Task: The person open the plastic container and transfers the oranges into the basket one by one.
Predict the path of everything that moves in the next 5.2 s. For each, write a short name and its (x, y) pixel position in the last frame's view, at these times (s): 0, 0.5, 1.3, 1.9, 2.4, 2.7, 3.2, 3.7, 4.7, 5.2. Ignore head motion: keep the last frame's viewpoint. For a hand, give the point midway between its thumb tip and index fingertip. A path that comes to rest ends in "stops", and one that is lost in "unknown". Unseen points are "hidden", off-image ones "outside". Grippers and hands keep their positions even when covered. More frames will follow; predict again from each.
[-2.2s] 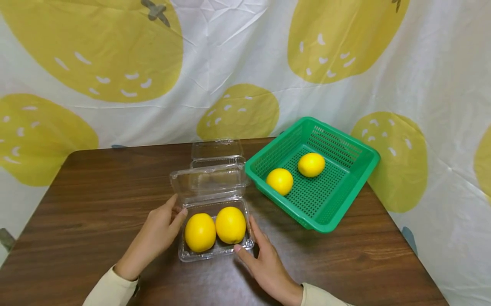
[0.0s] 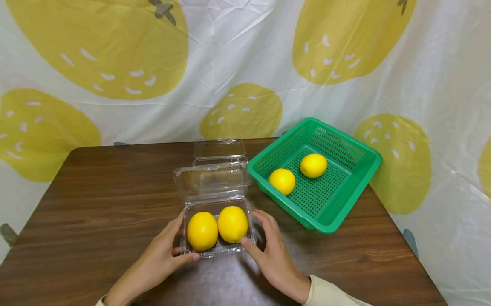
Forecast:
orange: (203, 231) (203, 231) (203, 231) (203, 230) (203, 228) (203, 228) (203, 227) (202, 227) (208, 215) (224, 209)
right hand: (248, 221) (238, 223) (214, 223) (207, 226) (207, 225) (207, 224) (207, 224) (207, 223) (213, 213) (228, 208)

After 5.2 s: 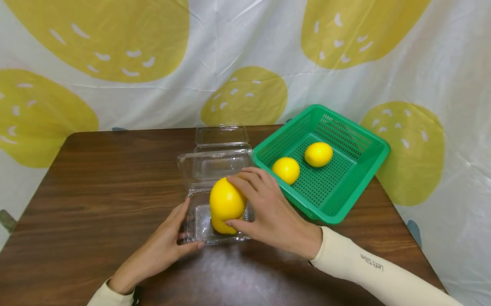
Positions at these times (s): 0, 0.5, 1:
orange: (227, 200) (251, 187) (270, 167)
right hand: (231, 199) (252, 188) (271, 169)

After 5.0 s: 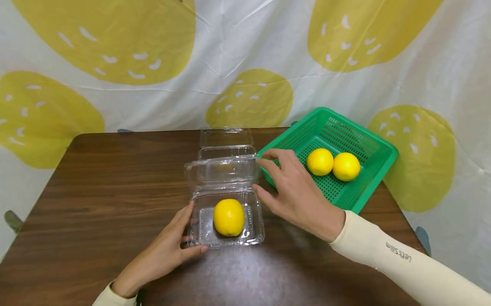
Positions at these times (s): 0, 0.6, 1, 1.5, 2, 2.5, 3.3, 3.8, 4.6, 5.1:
orange: (229, 218) (229, 218) (229, 218) (229, 218) (229, 218) (228, 217) (226, 216) (229, 217) (235, 218) (247, 201)
right hand: (258, 174) (250, 191) (241, 211) (238, 218) (235, 219) (233, 215) (230, 214) (232, 215) (238, 217) (250, 200)

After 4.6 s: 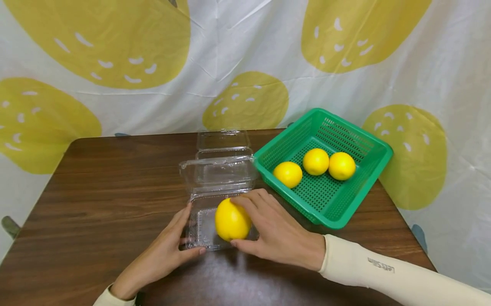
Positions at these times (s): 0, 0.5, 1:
orange: (232, 219) (244, 202) (258, 177)
right hand: (235, 218) (246, 201) (260, 177)

